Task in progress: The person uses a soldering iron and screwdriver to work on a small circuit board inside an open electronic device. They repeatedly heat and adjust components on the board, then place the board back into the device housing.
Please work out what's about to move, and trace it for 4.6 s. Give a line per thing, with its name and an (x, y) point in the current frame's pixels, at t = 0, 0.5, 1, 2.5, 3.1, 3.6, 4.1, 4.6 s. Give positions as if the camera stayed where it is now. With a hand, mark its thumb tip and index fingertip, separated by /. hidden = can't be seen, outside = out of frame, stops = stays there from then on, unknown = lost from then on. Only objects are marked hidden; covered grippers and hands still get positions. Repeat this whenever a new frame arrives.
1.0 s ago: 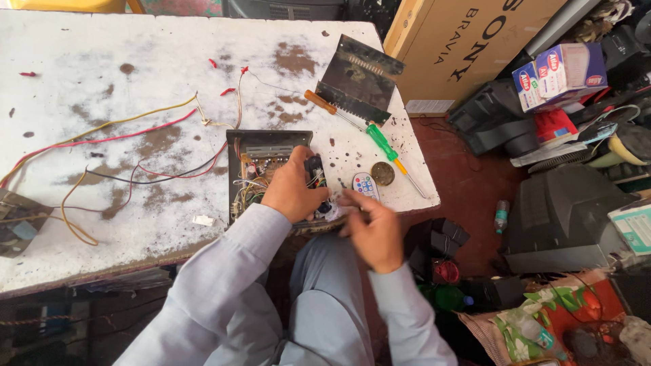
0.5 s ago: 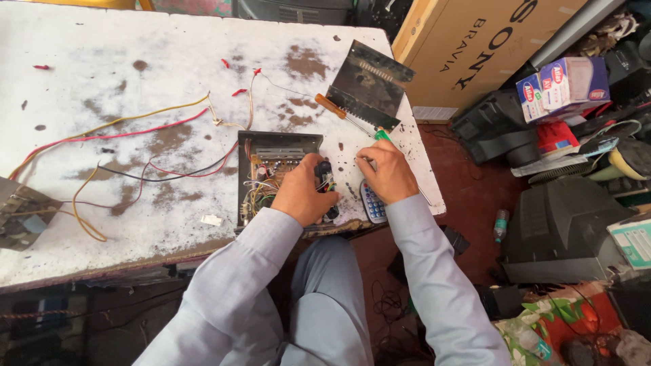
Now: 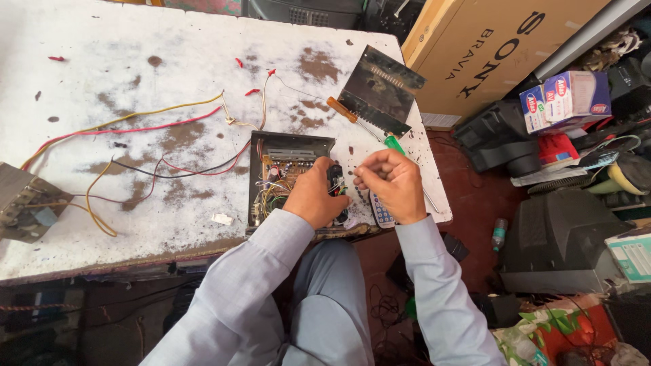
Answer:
right hand: (365, 169)/(366, 165) (354, 173)/(351, 166) (348, 173)/(347, 170) (350, 176)/(348, 170) (352, 176)/(350, 170) (356, 177)/(351, 173) (355, 178)/(351, 174) (349, 177)/(350, 177)

